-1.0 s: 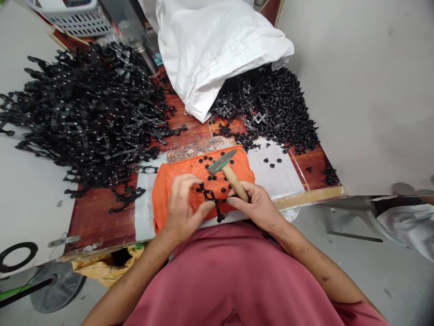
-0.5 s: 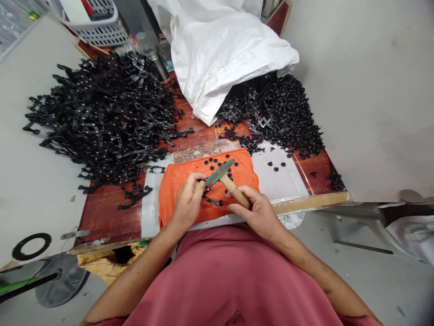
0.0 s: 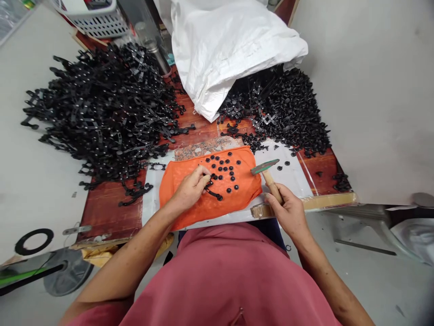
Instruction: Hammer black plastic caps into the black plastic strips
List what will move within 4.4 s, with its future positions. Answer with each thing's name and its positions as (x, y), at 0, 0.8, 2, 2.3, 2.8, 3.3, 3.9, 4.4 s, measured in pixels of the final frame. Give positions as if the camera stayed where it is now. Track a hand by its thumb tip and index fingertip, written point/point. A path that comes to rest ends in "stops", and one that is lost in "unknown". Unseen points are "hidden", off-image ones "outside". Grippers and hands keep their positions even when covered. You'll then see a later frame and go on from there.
green-headed hammer with wooden handle: (272, 186) (259, 181) (243, 171) (254, 175) (257, 180) (254, 180) (247, 176) (268, 185)
black plastic strip: (210, 189) (209, 190) (210, 188) (208, 188) (210, 190) (210, 190) (206, 189) (214, 202)
left hand: (210, 177)/(209, 179) (209, 179)/(210, 178) (210, 178)/(210, 176) (211, 177)/(207, 176) (211, 179)/(209, 177) (209, 180)/(209, 179) (211, 176)/(206, 176) (218, 188)/(212, 189)
right hand: (267, 196)/(266, 188) (261, 190)/(257, 181) (250, 181)/(242, 161) (258, 185)/(253, 166) (262, 188)/(257, 171) (259, 190)/(255, 171) (253, 184)/(247, 165) (271, 193)/(269, 178)

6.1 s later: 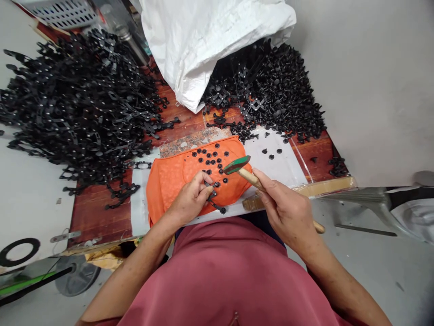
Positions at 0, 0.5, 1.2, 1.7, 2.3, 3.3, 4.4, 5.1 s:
green-headed hammer with wooden handle: (255, 182) (238, 191) (255, 178) (266, 180) (266, 182) (269, 183) (222, 162) (237, 145)
black plastic strip: hidden hidden hidden hidden hidden (193, 157) (197, 157) (177, 166)
left hand: (213, 188)/(211, 186) (212, 188)/(212, 185) (204, 185)/(207, 183) unknown
right hand: (263, 193)/(253, 171) (251, 199)/(238, 182) (261, 190)/(253, 169) (271, 187)/(266, 171) (270, 187)/(266, 174) (268, 186)/(267, 174) (228, 166)/(218, 150) (239, 156)/(233, 134)

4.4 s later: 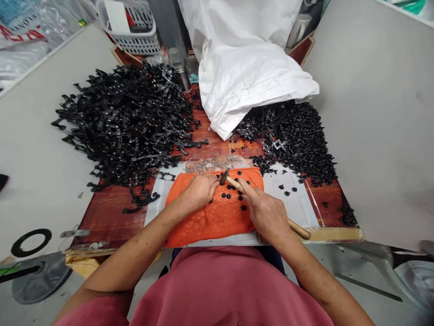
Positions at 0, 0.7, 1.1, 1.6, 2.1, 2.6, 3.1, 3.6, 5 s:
green-headed hammer with wooden handle: (244, 191) (264, 181) (270, 197) (244, 186) (274, 194) (281, 203) stops
black plastic strip: (218, 179) (203, 186) (203, 181) (229, 195) (205, 181) (207, 182) (207, 186) (212, 183) (212, 184)
left hand: (217, 183)/(217, 188) (204, 178)/(207, 168) (208, 180)/(209, 169) (220, 195)/(219, 185) (205, 173)/(209, 172) (206, 172)/(211, 174) (207, 177)/(210, 177) (210, 172)/(210, 177) (211, 172)/(208, 172)
right hand: (249, 196)/(242, 180) (265, 192)/(261, 171) (268, 206)/(265, 190) (233, 196)/(233, 196) (267, 201)/(265, 191) (277, 208)/(277, 199) (276, 209)/(275, 200) (274, 208)/(274, 200) (278, 206)/(274, 198)

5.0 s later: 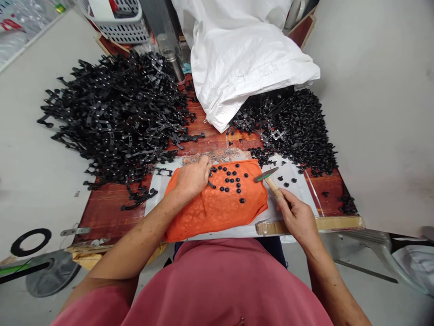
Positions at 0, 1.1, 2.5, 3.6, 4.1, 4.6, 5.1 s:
green-headed hammer with wooden handle: (278, 194) (236, 175) (256, 174) (277, 187) (281, 196) stops
black plastic strip: (210, 177) (210, 177) (214, 167) (179, 142) hidden hidden hidden
black plastic strip: (277, 134) (277, 134) (277, 134) (277, 134) (277, 134) (283, 126) (204, 198)
left hand: (208, 165)/(206, 166) (207, 166)/(209, 164) (210, 169)/(214, 164) (174, 139)/(175, 134) (247, 123)/(245, 123) (285, 126)/(281, 128) (210, 190)/(211, 180)
right hand: (278, 197)/(274, 189) (236, 178)/(231, 164) (259, 179)/(254, 162) (282, 193)/(277, 175) (286, 202)/(282, 188) stops

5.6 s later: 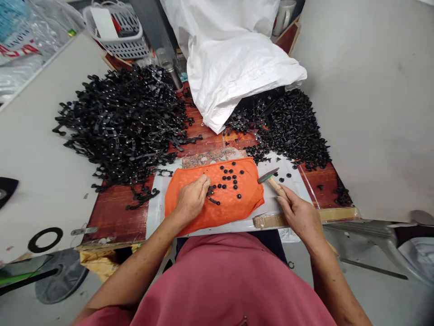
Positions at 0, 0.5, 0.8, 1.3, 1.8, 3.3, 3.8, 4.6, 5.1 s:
green-headed hammer with wooden handle: (281, 193) (280, 193) (281, 193) (283, 193) (244, 190) (243, 187) (240, 188) (254, 191) (248, 189)
left hand: (207, 183)/(207, 191) (211, 180)/(211, 187) (210, 180)/(211, 186) (212, 181)/(211, 187) (210, 180)/(210, 181) stops
right hand: (280, 197)/(280, 185) (279, 197)/(280, 186) (279, 197)/(279, 186) (282, 197)/(281, 185) (249, 198)/(240, 182) (249, 195)/(238, 178) (247, 194)/(238, 178) (259, 200)/(254, 182) (254, 197)/(246, 180)

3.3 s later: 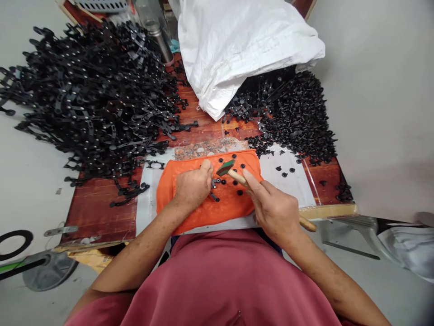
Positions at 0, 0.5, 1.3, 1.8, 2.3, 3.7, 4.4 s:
green-headed hammer with wooden handle: (245, 183) (241, 184) (257, 187) (250, 185) (263, 187) (264, 191) (259, 192)
left hand: (209, 170)/(206, 171) (208, 170)/(207, 172) (207, 170)/(208, 172) (208, 170)/(208, 172) (209, 180)/(208, 183) (214, 180)/(210, 185) (213, 180)/(211, 186)
right hand: (252, 193)/(240, 174) (250, 191)/(239, 173) (261, 197)/(257, 177) (257, 194)/(249, 175) (267, 196)/(264, 177) (268, 201)/(265, 183) (264, 201)/(259, 185)

